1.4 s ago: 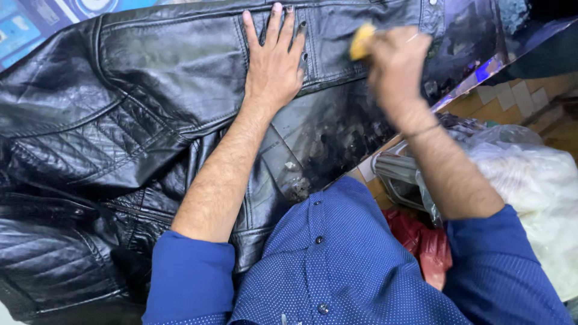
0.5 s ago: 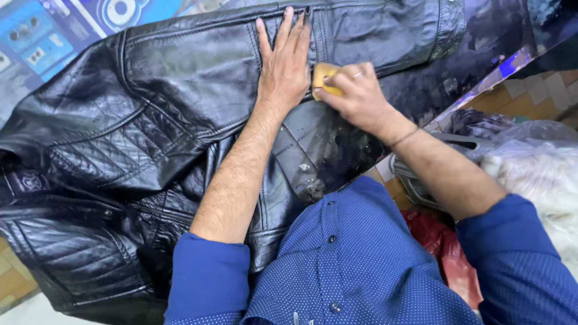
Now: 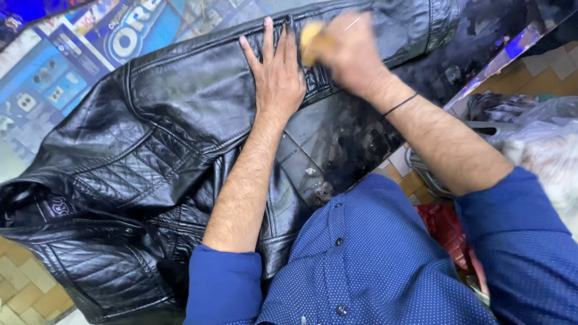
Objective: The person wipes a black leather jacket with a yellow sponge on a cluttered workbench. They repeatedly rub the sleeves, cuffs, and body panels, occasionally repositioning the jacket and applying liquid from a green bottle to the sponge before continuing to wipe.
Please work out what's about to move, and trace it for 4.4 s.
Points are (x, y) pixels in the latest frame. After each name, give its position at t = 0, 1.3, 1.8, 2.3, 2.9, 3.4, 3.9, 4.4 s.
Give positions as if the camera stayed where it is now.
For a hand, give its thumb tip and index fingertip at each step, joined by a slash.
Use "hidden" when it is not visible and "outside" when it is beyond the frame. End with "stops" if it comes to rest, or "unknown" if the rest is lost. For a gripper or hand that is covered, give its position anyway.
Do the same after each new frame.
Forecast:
yellow sponge: (312, 42) hidden (399, 17) (324, 54) (383, 58) outside outside outside
left hand: (294, 67)/(289, 26) (302, 73)/(299, 38) (299, 75)/(295, 41) (288, 71)/(285, 37) (285, 74)/(286, 35) (290, 67)/(287, 36) (294, 74)/(288, 41) (285, 67)/(263, 38)

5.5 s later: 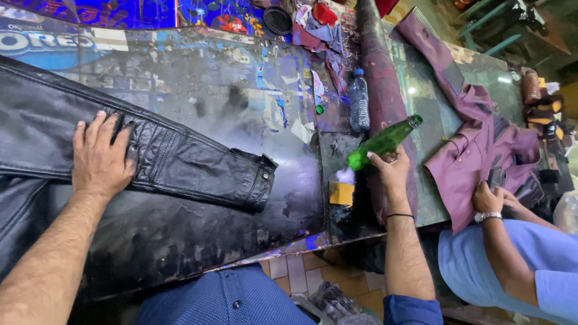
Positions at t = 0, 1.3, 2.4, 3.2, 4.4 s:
green plastic bottle: (382, 144) (373, 178) (379, 173) (378, 170) (378, 162)
right hand: (370, 154)/(383, 140) (367, 185)/(383, 165) (374, 182)/(386, 161) (375, 180)/(385, 162) (378, 173)/(387, 153)

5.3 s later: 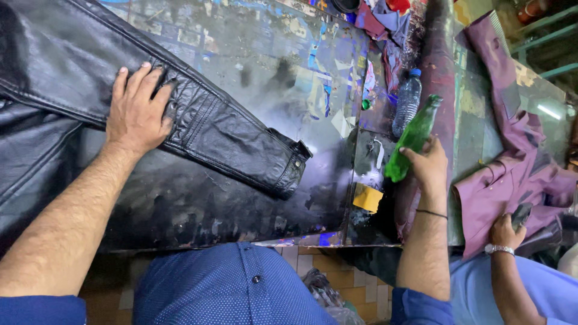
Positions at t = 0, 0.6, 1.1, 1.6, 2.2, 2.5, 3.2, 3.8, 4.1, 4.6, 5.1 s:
black leather jacket: (77, 108) (77, 108) (77, 108) (77, 108) (77, 108) outside outside outside outside outside outside
yellow sponge: (367, 198) (367, 198) (390, 189) (370, 218) (360, 223) (353, 215) (209, 143) (185, 85) (122, 72) (144, 131) (117, 116)
green plastic bottle: (412, 140) (386, 92) (367, 110) (367, 110) (367, 110) (367, 110) (367, 110) (367, 110) (367, 110) (367, 110) hidden
left hand: (170, 117)/(171, 85) (168, 119)/(169, 85) (163, 117)/(163, 91) (160, 116)/(159, 92) (164, 121)/(168, 91) (165, 113)/(172, 87) (120, 109)/(142, 82) (109, 118)/(123, 62) (108, 118)/(122, 61) (103, 120)/(125, 65) (76, 120)/(106, 64)
right hand: (403, 149)/(424, 138) (388, 100)/(414, 90) (385, 188)/(399, 182) (367, 215)/(375, 210) (369, 222)/(363, 215) (359, 215)/(355, 210) (218, 163)/(220, 150) (159, 91)/(154, 76) (136, 85)/(126, 67) (164, 136)/(159, 122) (135, 130)/(126, 117)

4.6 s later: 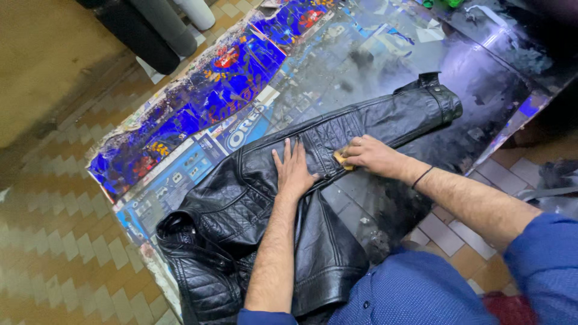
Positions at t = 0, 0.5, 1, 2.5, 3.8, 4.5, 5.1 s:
black leather jacket: (266, 208) (263, 215) (261, 212) (253, 217) (240, 223) (225, 228) (235, 225)
yellow sponge: (343, 158) (324, 167) (311, 152) (296, 142) (268, 156) (245, 166) (319, 123)
left hand: (319, 178)/(299, 141) (310, 190)/(293, 150) (311, 190)/(293, 152) (309, 193)/(280, 160) (261, 189)/(233, 181) (266, 186)/(229, 180) (258, 185)/(233, 180)
right hand: (357, 147)/(347, 144) (340, 162)/(330, 160) (324, 144)/(314, 143) (307, 143)/(304, 141) (283, 157)/(274, 156) (256, 165)/(252, 165) (329, 134)/(319, 136)

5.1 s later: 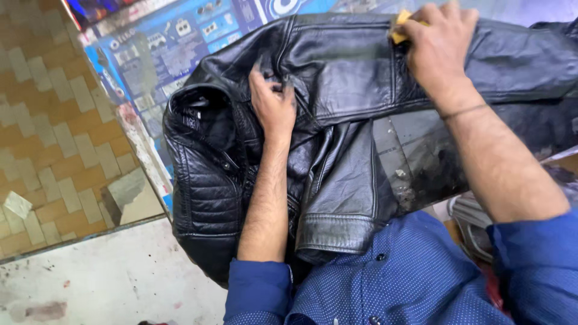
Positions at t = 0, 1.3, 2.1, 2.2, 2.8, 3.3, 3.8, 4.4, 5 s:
black leather jacket: (291, 140) (301, 129) (297, 137) (296, 138) (304, 142) stops
yellow sponge: (402, 26) outside outside outside (368, 24) (346, 12) (303, 26) (350, 46) (354, 99)
left hand: (291, 81)/(261, 62) (285, 97)/(269, 87) (281, 86)/(258, 68) (280, 85)/(253, 67) (292, 78)/(267, 58) (300, 74)/(267, 56) (300, 81)/(269, 65) (294, 92)/(269, 79) (291, 102)/(273, 95)
right hand: (410, 49)/(395, 46) outside outside outside (382, 54)/(375, 42) (350, 34)/(341, 32) (320, 34)/(312, 36) (355, 47)/(342, 53) (380, 111)/(361, 106)

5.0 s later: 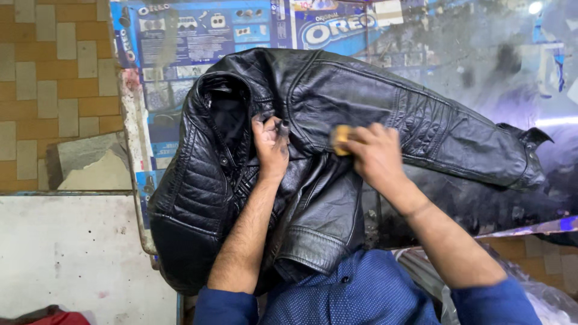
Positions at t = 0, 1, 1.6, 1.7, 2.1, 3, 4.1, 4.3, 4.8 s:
yellow sponge: (341, 139) (345, 139) (299, 116) (321, 82) (338, 52) (397, 161) (392, 78) (445, 76) (509, 173)
left hand: (286, 124)/(271, 112) (278, 130)/(258, 118) (277, 130)/(258, 117) (278, 129)/(260, 116) (278, 128)/(259, 116) (270, 126)/(250, 114) (272, 125)/(251, 111) (272, 124)/(252, 110) (272, 118)/(252, 106)
right hand: (360, 157)/(345, 147) (357, 149)/(351, 143) (333, 109)/(322, 108) (333, 92)/(323, 89) (348, 76)/(336, 71) (415, 174)/(407, 167) (402, 95)/(393, 89) (441, 96)/(433, 86) (499, 186)/(494, 174)

